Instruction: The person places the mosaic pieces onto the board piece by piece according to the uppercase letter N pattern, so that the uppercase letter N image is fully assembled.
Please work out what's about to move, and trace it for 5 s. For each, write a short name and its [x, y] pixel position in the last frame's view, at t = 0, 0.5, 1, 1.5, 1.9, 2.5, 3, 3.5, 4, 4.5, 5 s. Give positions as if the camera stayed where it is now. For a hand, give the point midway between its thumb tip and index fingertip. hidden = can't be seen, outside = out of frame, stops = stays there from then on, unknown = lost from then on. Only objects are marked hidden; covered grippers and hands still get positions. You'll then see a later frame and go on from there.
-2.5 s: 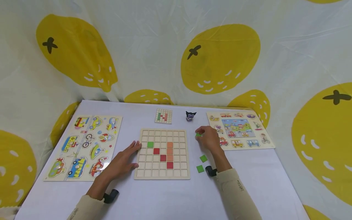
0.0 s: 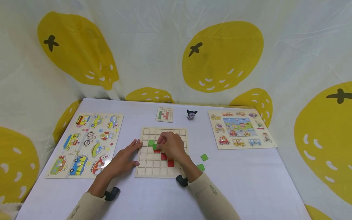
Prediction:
green square mosaic tile: [201, 167] [201, 167] [201, 167] [201, 167] [201, 167] [201, 166] [201, 167] [198, 168] [186, 165] [172, 160] [160, 157]
right hand: [160, 146] [155, 149] [156, 150] [166, 149] [182, 154] [201, 167] [202, 169] [201, 170] [191, 164] [177, 159] [164, 155]

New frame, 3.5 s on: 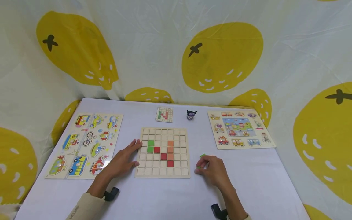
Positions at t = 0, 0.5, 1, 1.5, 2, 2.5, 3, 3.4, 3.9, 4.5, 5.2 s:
green square mosaic tile: [198, 168] [185, 165] [172, 160] [160, 157] [152, 155] stops
right hand: [200, 170] [190, 164] [176, 159] [164, 155] [156, 154] [153, 154] [154, 156] [158, 155] [177, 156] [204, 157] [206, 161]

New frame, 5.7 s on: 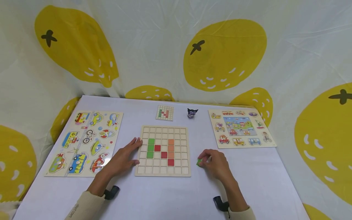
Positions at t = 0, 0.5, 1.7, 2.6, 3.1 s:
green square mosaic tile: [200, 162] [189, 160] [156, 161] [149, 162] [149, 162]
left hand: [143, 153] [144, 153] [143, 152] [143, 153] [138, 141]
right hand: [203, 162] [194, 160] [160, 161] [154, 162] [189, 144]

